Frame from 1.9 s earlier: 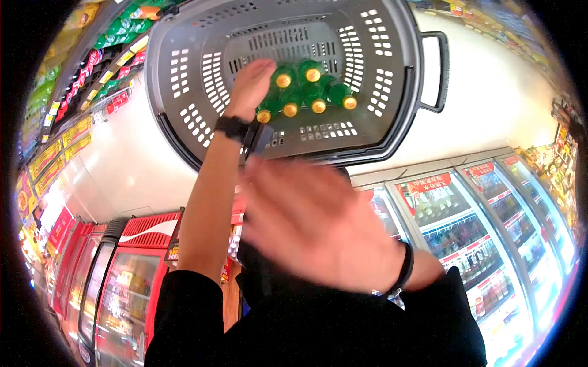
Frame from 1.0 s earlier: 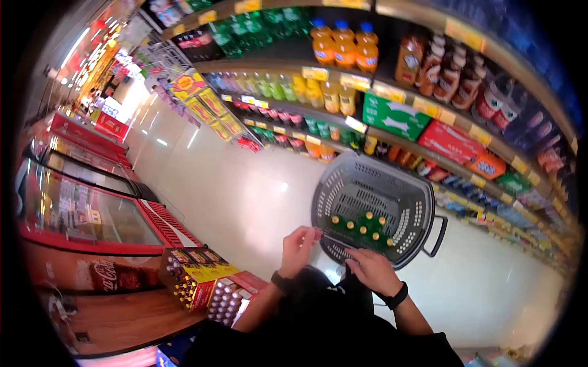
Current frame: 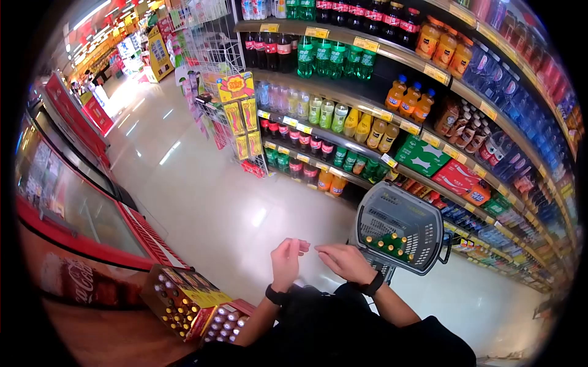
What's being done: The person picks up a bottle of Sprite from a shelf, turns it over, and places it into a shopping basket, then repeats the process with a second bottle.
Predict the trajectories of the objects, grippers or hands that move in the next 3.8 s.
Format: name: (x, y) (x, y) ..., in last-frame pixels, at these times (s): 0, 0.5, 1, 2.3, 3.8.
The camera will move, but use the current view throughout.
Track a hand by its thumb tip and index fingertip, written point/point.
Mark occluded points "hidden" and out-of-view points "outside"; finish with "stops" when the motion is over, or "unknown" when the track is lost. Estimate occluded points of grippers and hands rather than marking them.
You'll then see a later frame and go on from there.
left hand: (295, 239)/(304, 244) (282, 223)/(292, 228) (284, 165)/(293, 172) (315, 77)/(319, 77) (333, 75)/(328, 65)
right hand: (323, 257)/(319, 250) (306, 234)/(301, 223) (310, 174)/(307, 166) (312, 95)/(315, 93) (333, 71)/(346, 69)

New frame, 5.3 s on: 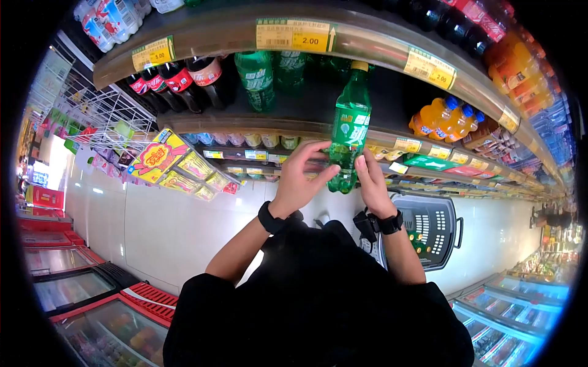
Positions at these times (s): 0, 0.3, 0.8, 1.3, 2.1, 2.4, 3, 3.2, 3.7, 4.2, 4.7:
green Sprite bottle with yellow cap: (351, 128) (348, 148) (377, 190) (414, 261) (442, 331) (450, 341) (455, 353) (455, 354) (465, 347) (478, 329) (484, 318)
left hand: (336, 170)/(330, 143) (340, 195)/(329, 154) (345, 234)/(352, 202) (377, 285)/(388, 246) (406, 338)/(422, 313) (414, 345)/(433, 323) (423, 353)/(442, 333) (423, 353)/(442, 333) (437, 343)/(453, 331) (456, 329)/(466, 310) (459, 320)/(473, 300)
right hand: (358, 158)/(350, 147) (358, 184)/(352, 168) (356, 235)/(369, 208) (404, 289)/(382, 251) (424, 342)/(435, 317) (429, 352)/(443, 330) (432, 363)/(449, 345) (432, 363)/(449, 347) (437, 351)/(457, 337) (455, 339)/(465, 317) (462, 328)/(467, 308)

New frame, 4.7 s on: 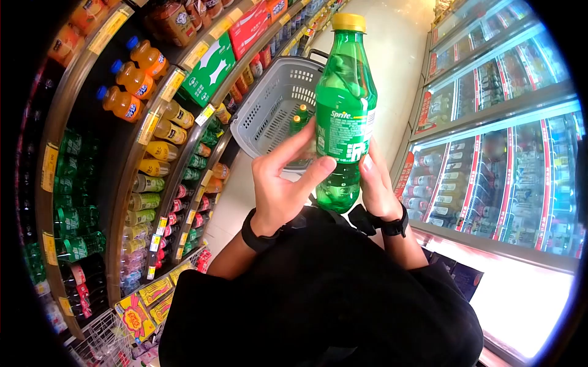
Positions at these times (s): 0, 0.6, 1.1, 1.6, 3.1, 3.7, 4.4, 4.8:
green Sprite bottle with yellow cap: (345, 116) (331, 125) (364, 153) (424, 175) (450, 173) (471, 213) (438, 158) (403, 132)
left hand: (332, 160)/(313, 116) (313, 167)/(300, 126) (340, 192)/(337, 147) (404, 209)/(401, 170) (440, 206)/(437, 173) (447, 237)/(450, 206) (432, 195)/(416, 159) (407, 162)/(388, 129)
right hand: (361, 157)/(346, 121) (343, 165)/(329, 133) (368, 192)/(358, 158) (432, 211)/(416, 176) (457, 201)/(439, 172) (446, 252)/(465, 187) (445, 191)/(438, 156) (432, 165)/(418, 128)

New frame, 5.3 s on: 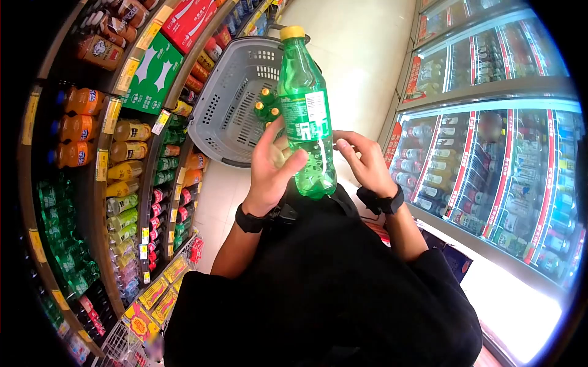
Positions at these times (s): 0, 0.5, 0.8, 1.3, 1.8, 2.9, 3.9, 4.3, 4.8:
green Sprite bottle with yellow cap: (305, 115) (308, 93) (331, 73) (335, 68) (314, 73) (248, 98) (274, 43) (262, 70) (240, 95)
left hand: (306, 153)/(290, 112) (318, 136)/(288, 95) (355, 115)/(308, 79) (365, 110)/(312, 86) (345, 118)/(292, 94) (273, 143)/(229, 120) (283, 70)/(265, 63) (284, 89)/(267, 88) (266, 105)/(239, 112)
right hand: (344, 140)/(334, 135) (336, 121)/(326, 94) (360, 106)/(344, 70) (374, 87)/(341, 62) (361, 78)/(317, 66) (286, 106)/(257, 94) (302, 40)/(273, 58) (287, 51)/(267, 62) (261, 80)/(244, 77)

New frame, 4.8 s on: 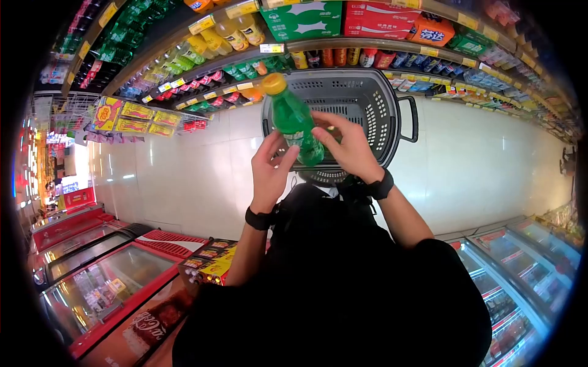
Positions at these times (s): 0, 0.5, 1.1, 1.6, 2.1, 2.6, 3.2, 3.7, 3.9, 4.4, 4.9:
green Sprite bottle with yellow cap: (295, 121) (291, 106) (295, 114) (298, 118) (302, 123) (309, 126) (314, 128) (316, 131) stops
left hand: (296, 149)/(284, 128) (277, 123)/(276, 110) (276, 113)/(287, 113) (282, 112)/(294, 120) (295, 109)/(300, 119) (307, 115)/(309, 121) (315, 121)/(315, 124) (316, 124)/(316, 127) (318, 124)/(317, 127) (319, 121)/(317, 125) (312, 118)/(311, 122)
right hand: (315, 132)/(315, 114) (305, 121)/(305, 104) (302, 123)/(306, 108) (303, 123)/(310, 110) (295, 128)/(311, 117) (302, 123)/(319, 124) (307, 125)/(319, 125) (310, 128)/(318, 129) (311, 128)/(318, 129) (316, 128)/(322, 127) (333, 132)/(334, 127)

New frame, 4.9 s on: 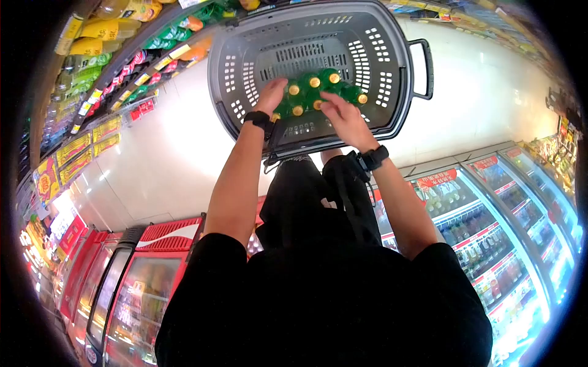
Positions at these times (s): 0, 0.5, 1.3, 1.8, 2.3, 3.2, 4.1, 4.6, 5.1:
left hand: (285, 78)/(283, 80) (273, 108)/(279, 102) (274, 252)/(279, 234) (201, 307)/(197, 296) (173, 308)/(170, 301) (110, 281)/(109, 272) (63, 227)/(65, 215) (41, 208)/(42, 197) (34, 194)/(36, 185)
right hand: (326, 107)/(324, 94) (362, 148)/(357, 133) (316, 252)/(303, 239) (224, 311)/(212, 303) (192, 314)/(179, 308) (106, 265)/(96, 256) (70, 221)/(65, 211) (46, 207)/(41, 197) (40, 197)/(36, 187)

